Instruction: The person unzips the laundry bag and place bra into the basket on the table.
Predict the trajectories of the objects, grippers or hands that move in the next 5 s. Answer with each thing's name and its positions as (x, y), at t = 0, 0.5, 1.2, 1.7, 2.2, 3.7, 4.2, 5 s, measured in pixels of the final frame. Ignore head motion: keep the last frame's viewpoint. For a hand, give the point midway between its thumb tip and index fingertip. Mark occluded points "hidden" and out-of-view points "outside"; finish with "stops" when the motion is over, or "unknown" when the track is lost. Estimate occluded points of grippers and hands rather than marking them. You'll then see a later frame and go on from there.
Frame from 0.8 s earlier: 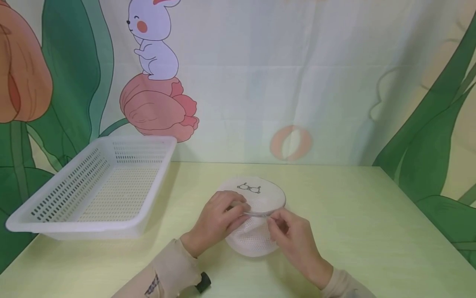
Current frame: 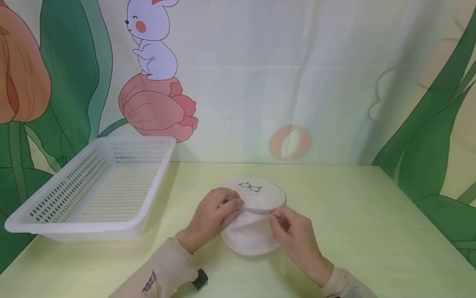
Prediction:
left hand: (242, 203) (240, 201) (236, 198) (235, 197) (233, 195) (231, 192) (237, 194) (256, 203)

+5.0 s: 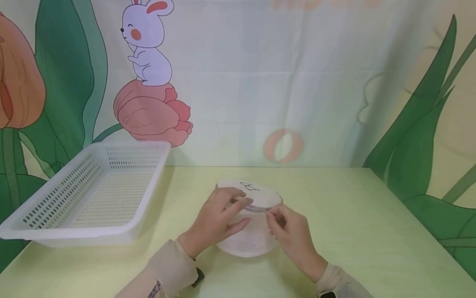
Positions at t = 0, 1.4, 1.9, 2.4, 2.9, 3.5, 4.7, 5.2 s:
left hand: (249, 205) (251, 207) (250, 208) (248, 206) (247, 205) (245, 204) (238, 200) (236, 198)

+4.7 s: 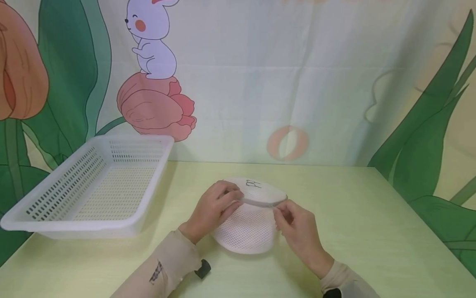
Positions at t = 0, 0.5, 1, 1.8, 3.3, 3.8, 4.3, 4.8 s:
left hand: (241, 197) (239, 194) (237, 193) (234, 190) (256, 201) (259, 203) (257, 205) (255, 205)

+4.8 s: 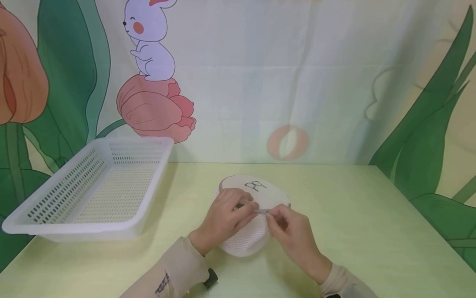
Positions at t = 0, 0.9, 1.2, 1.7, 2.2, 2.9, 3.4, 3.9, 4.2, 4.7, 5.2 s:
left hand: (255, 205) (252, 202) (251, 203) (250, 202) (249, 201) (247, 200) (244, 198) stops
right hand: (266, 214) (268, 212) (269, 211) (271, 210) (272, 208) (273, 208) (273, 208) stops

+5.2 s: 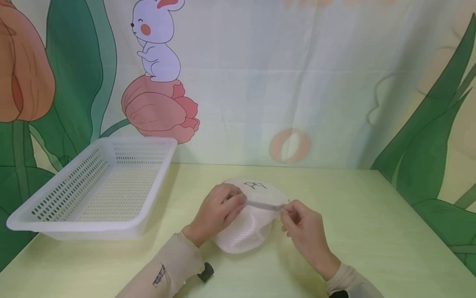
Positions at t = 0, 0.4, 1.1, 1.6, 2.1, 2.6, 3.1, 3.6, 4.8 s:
left hand: (244, 197) (243, 197) (241, 196) (243, 195) (246, 195) (241, 190) (227, 185) (222, 186) (226, 185)

